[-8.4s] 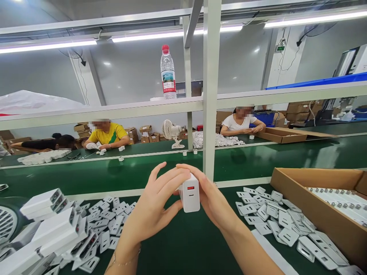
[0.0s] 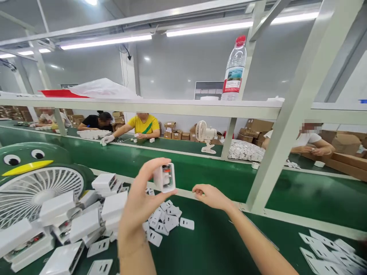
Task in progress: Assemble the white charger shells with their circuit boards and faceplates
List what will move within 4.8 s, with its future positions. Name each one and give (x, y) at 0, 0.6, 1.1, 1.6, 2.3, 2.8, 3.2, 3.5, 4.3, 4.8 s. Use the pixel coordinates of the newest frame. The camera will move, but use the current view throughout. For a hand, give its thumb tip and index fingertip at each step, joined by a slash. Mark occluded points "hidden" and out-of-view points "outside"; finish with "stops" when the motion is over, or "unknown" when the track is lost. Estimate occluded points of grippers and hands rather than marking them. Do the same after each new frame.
open white charger shell with circuit board: (165, 177) (163, 175) (164, 173) (196, 180) (232, 204) (251, 224) (246, 212) (241, 205) (247, 210) (250, 211)
white charger shell with prongs: hidden hidden (183, 181) (230, 221) stops
small metal pry tool: hidden hidden hidden hidden hidden outside (301, 215) (289, 208) (268, 215) (267, 213)
left hand: (174, 186)/(166, 163) (176, 185)/(165, 163) (175, 183)/(162, 161) (207, 194)/(200, 165) (239, 219)/(246, 189) (265, 255)/(269, 206) (260, 236)/(259, 194) (251, 227)/(249, 187) (259, 225)/(260, 190) (257, 221)/(265, 190)

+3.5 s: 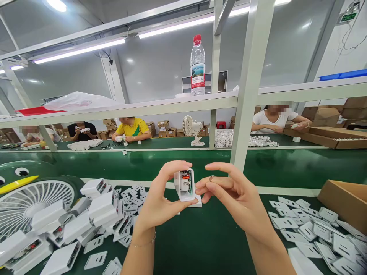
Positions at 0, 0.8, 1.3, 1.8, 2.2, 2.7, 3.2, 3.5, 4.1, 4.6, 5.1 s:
open white charger shell with circuit board: (185, 184) (186, 187) (187, 186) (192, 185) (195, 185) (191, 184) (186, 186) (184, 185) (188, 182) (188, 181) (192, 180)
small metal pry tool: (211, 179) (196, 186) (196, 186) (200, 184) (199, 185) (198, 186) (196, 187) (198, 187) (198, 183) stops
left hand: (196, 200)/(188, 169) (198, 196)/(192, 170) (196, 193)/(194, 169) (192, 189)/(200, 169) (186, 188)/(203, 168) (185, 188)/(195, 165) (196, 199)/(188, 164) (194, 195)/(185, 162) (185, 186)/(191, 163) (184, 185)/(190, 163) (182, 184)/(194, 165)
right hand: (207, 181)/(206, 173) (212, 194)/(197, 189) (209, 193)/(197, 190) (211, 190)/(199, 188) (215, 193)/(202, 193) (211, 194)/(196, 184) (208, 191)/(199, 195) (210, 193)/(199, 193) (206, 189)/(200, 188) (207, 189)/(200, 187) (210, 188)/(201, 182)

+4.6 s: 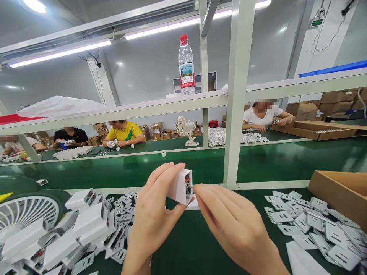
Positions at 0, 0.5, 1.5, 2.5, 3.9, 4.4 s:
left hand: (178, 190)/(183, 166) (176, 189)/(187, 168) (186, 196)/(186, 169) (188, 196)/(179, 167) (187, 190)/(185, 167) (188, 193)/(179, 165)
right hand: (202, 193)/(194, 192) (205, 193)/(195, 186) (206, 192)/(192, 199) (204, 195)/(191, 201) (206, 189)/(195, 196) (206, 189)/(197, 196)

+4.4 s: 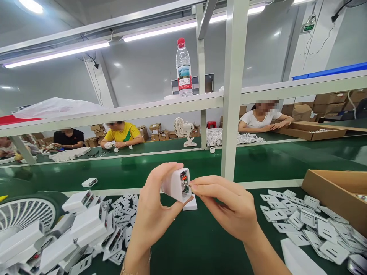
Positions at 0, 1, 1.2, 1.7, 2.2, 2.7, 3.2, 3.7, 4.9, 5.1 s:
open white charger shell with circuit board: (178, 184) (178, 192) (178, 193) (178, 189) (183, 186) (181, 187) (185, 192) (185, 191) (182, 190) (181, 189)
small metal pry tool: (189, 184) (186, 191) (187, 192) (188, 188) (191, 185) (190, 186) (203, 183) (196, 189) (191, 193) (191, 192)
left hand: (185, 192)/(176, 165) (180, 198)/(183, 173) (182, 202)/(181, 172) (184, 196)/(178, 168) (182, 190)/(184, 169) (188, 192)/(181, 167) (199, 203)/(180, 168) (199, 201)/(179, 168) (190, 200)/(173, 171) (187, 197)/(174, 170)
right hand: (202, 188)/(193, 194) (198, 197)/(190, 207) (198, 197)/(191, 205) (201, 192)/(190, 199) (204, 188)/(194, 195) (203, 188)/(195, 195) (211, 186)/(207, 187) (207, 188)/(205, 189) (209, 201)/(191, 203) (207, 201)/(191, 203)

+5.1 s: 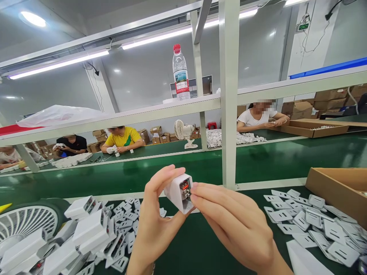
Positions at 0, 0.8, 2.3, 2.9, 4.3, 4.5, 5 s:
open white charger shell with circuit board: (181, 192) (184, 195) (162, 185) (155, 188) (177, 191) (177, 190) (176, 186)
white charger shell with prongs: hidden hidden (203, 178) (207, 194) hidden hidden hidden
left hand: (187, 200)/(172, 173) (191, 202)/(179, 173) (175, 198)/(149, 167) (169, 202)/(140, 169) (183, 199)/(165, 175) (182, 197)/(168, 174) (177, 198)/(172, 174)
right hand: (206, 203)/(190, 205) (205, 197)/(196, 206) (197, 174)/(200, 173) (200, 182)/(203, 188) (204, 210)/(188, 198) (206, 222)/(187, 198) (199, 209)/(187, 206)

